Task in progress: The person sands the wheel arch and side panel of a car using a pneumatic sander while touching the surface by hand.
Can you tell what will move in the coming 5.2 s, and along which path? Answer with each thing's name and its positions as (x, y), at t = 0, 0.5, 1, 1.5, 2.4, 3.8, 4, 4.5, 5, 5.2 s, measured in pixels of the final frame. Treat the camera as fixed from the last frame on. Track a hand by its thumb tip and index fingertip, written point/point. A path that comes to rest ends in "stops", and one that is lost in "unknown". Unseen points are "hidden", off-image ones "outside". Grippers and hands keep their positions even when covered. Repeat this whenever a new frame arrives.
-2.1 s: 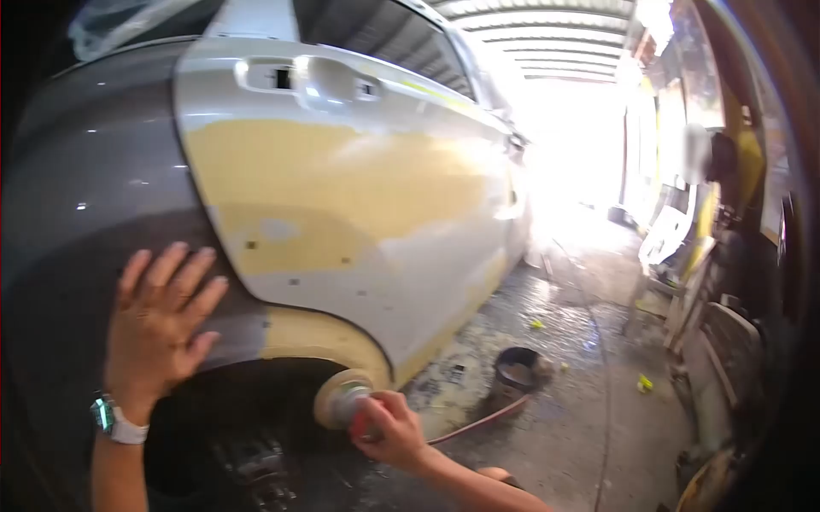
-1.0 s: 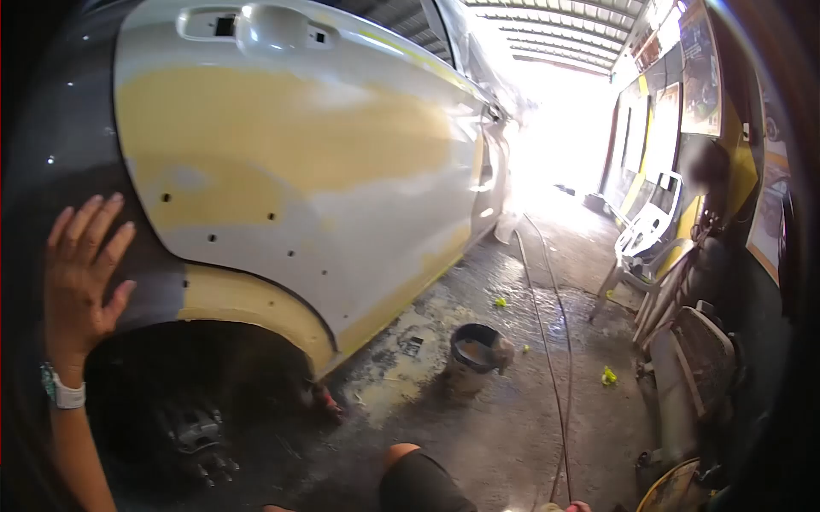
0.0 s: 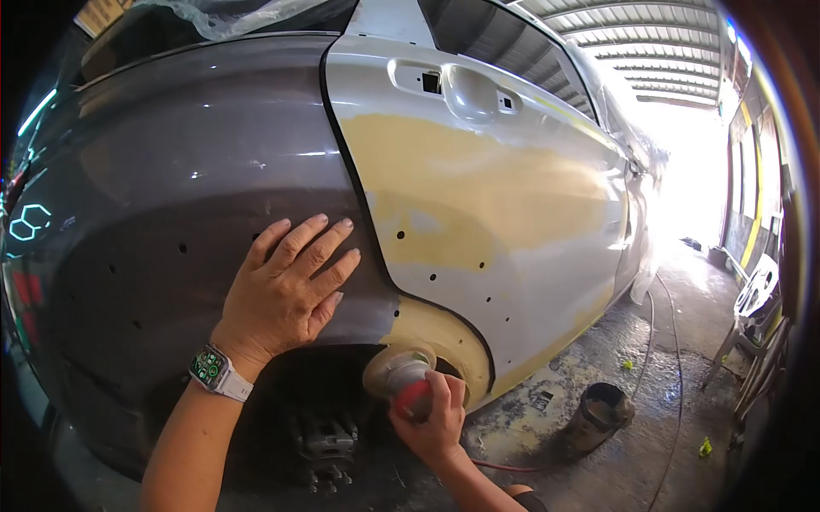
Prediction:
red and silver pneumatic sander: (406, 381) (407, 382) (405, 382) (447, 371) (465, 467) (481, 480) (471, 459) (444, 382) (434, 365) (458, 371)
left hand: (332, 288)/(350, 256) (326, 292)/(351, 256) (326, 292)/(353, 255) (329, 292)/(352, 253) (326, 287)/(350, 250) outside (353, 451)/(355, 452) (308, 226)/(310, 213) (313, 235)/(320, 220) (320, 238)/(334, 226)
right hand: (394, 404)/(429, 370) (392, 405)/(426, 371) (389, 405)/(425, 372) (432, 389)/(471, 364) (469, 473)/(479, 458) (479, 489)/(492, 471) (464, 473)/(493, 451) (430, 400)/(467, 374) (420, 382)/(457, 352) (442, 384)/(480, 358)

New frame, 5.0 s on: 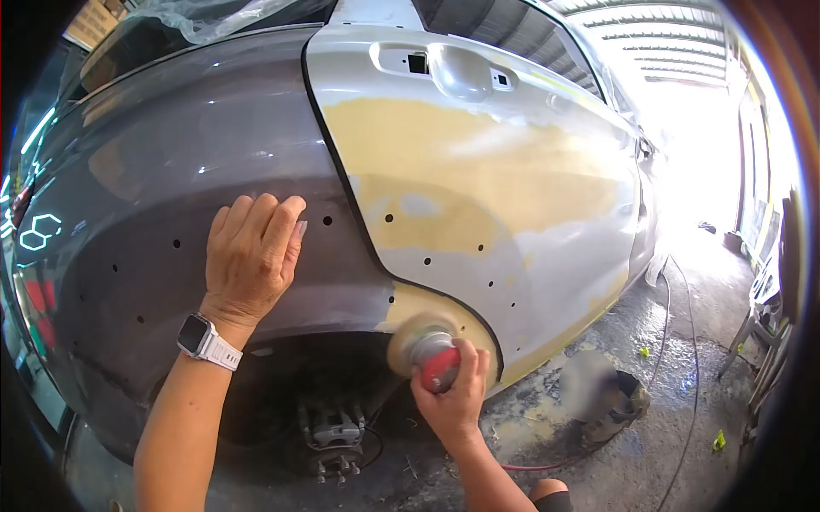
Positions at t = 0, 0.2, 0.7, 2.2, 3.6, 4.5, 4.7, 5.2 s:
red and silver pneumatic sander: (432, 353) (459, 360) (426, 358) (484, 388) (475, 375) (417, 354) (409, 356) (427, 355)
left hand: (295, 221)/(298, 205) (302, 224)/(314, 210) (310, 228)/(324, 211) (355, 274)/(366, 237) (406, 303)/(438, 267) (357, 262)/(395, 226) (358, 262)/(397, 226) (348, 266)/(397, 226)
right hand: (418, 371)/(455, 339) (443, 373)/(482, 346) (411, 376)/(454, 342) (471, 390)/(502, 385) (458, 382)/(496, 369) (402, 371)/(444, 339) (395, 377)/(435, 339) (411, 373)/(454, 342)

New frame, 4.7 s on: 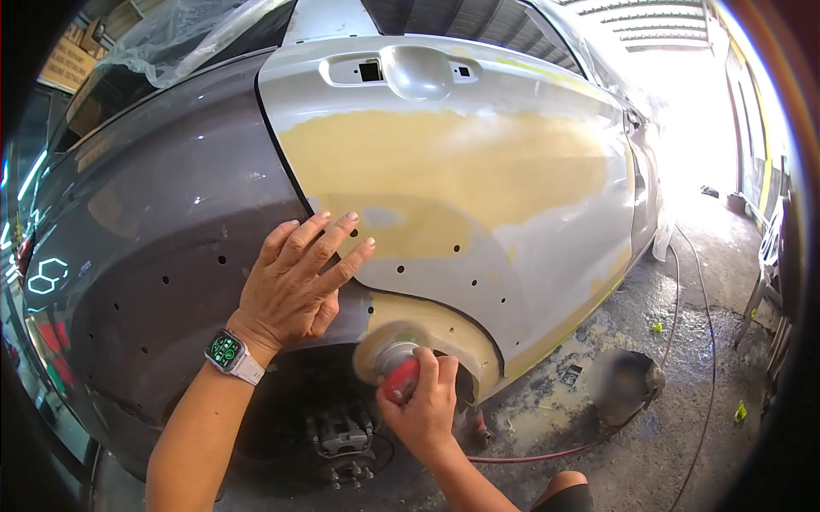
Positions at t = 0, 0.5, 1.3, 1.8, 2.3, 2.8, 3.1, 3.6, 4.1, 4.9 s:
red and silver pneumatic sander: (395, 364) (413, 362) (481, 386) (479, 388) (478, 397) (483, 400) (478, 382) (465, 382) (483, 388) (483, 387)
right hand: (384, 385)/(417, 346) (400, 379)/(438, 347) (469, 392)/(500, 382) (464, 394)/(497, 383) (463, 402)/(496, 392) (469, 407)/(502, 395) (463, 392)/(497, 378) (451, 391)/(486, 375) (464, 393)/(498, 380) (470, 395)/(504, 378)

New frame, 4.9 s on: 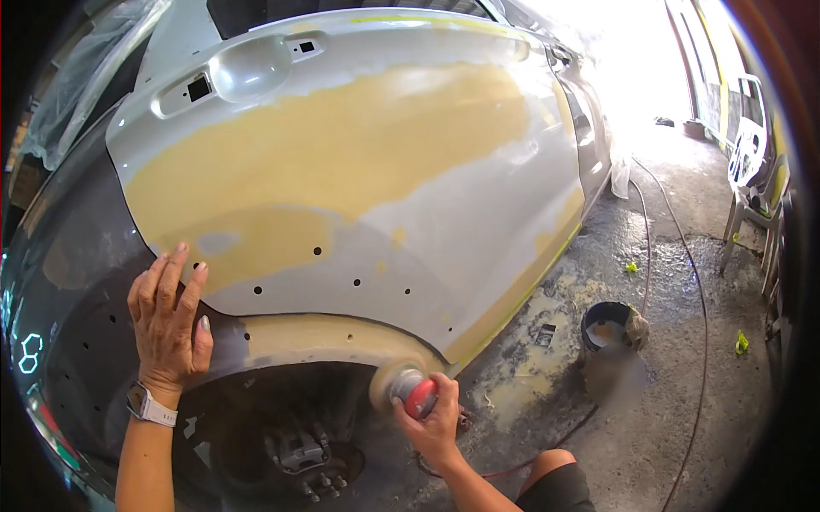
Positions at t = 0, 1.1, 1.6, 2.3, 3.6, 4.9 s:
red and silver pneumatic sander: (409, 389) (384, 370) (316, 368) (296, 368) (270, 370) (346, 374)
left hand: (192, 325)/(196, 265) (194, 324)/(201, 268) (191, 324)/(204, 268) (191, 323)/(204, 269) (210, 315)/(212, 268) (219, 319)/(221, 268)
right hand: (397, 400)/(431, 377) (376, 384)/(406, 354) (315, 388)/(332, 345) (298, 392)/(308, 345) (280, 393)/(293, 345) (340, 390)/(366, 355)

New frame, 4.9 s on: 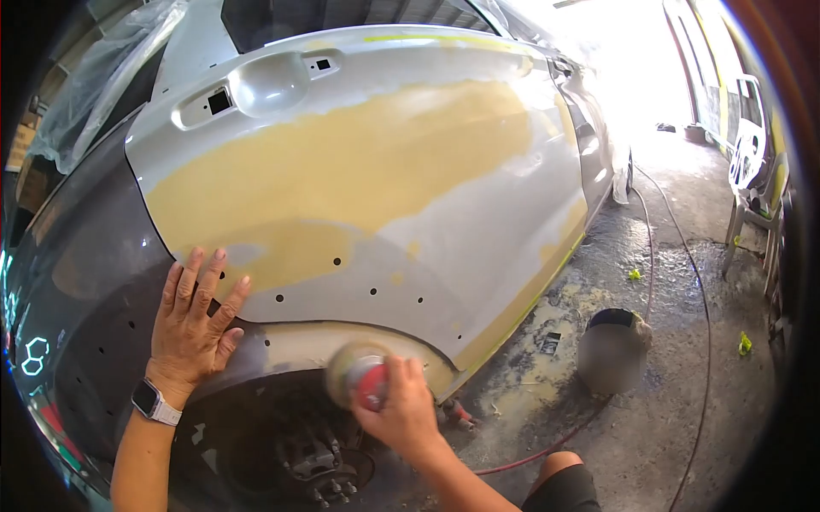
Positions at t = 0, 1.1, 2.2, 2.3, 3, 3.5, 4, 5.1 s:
red and silver pneumatic sander: (364, 379) (362, 375) (430, 384) (425, 383) (436, 389) (434, 382) (398, 369) (300, 373)
right hand: (358, 394)/(383, 361) (356, 392)/(383, 359) (420, 393)/(451, 374) (416, 392)/(447, 371) (423, 397)/(453, 379) (423, 391)/(454, 372) (389, 382)/(417, 353) (301, 391)/(313, 350)

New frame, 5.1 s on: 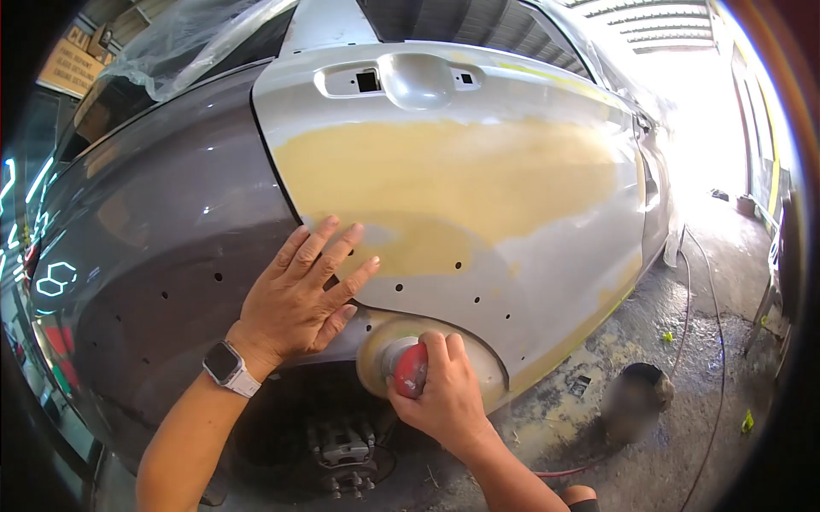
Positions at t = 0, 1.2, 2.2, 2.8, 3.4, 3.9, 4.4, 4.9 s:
red and silver pneumatic sander: (401, 364) (418, 371) (453, 376) (410, 363) (492, 394) (455, 366) (498, 405) (485, 384)
left hand: (345, 304)/(369, 263) (324, 273)/(349, 242) (329, 276)/(351, 241) (324, 281)/(355, 239) (322, 281)/(357, 238) (312, 278)/(348, 237) (314, 278)/(350, 236) (324, 281)/(356, 238)
right hand: (396, 381)/(422, 344) (410, 390)/(437, 352) (442, 389)/(475, 362) (404, 380)/(437, 348) (481, 398)/(509, 389) (447, 380)/(480, 357) (488, 406)/(515, 400) (473, 391)/(505, 377)

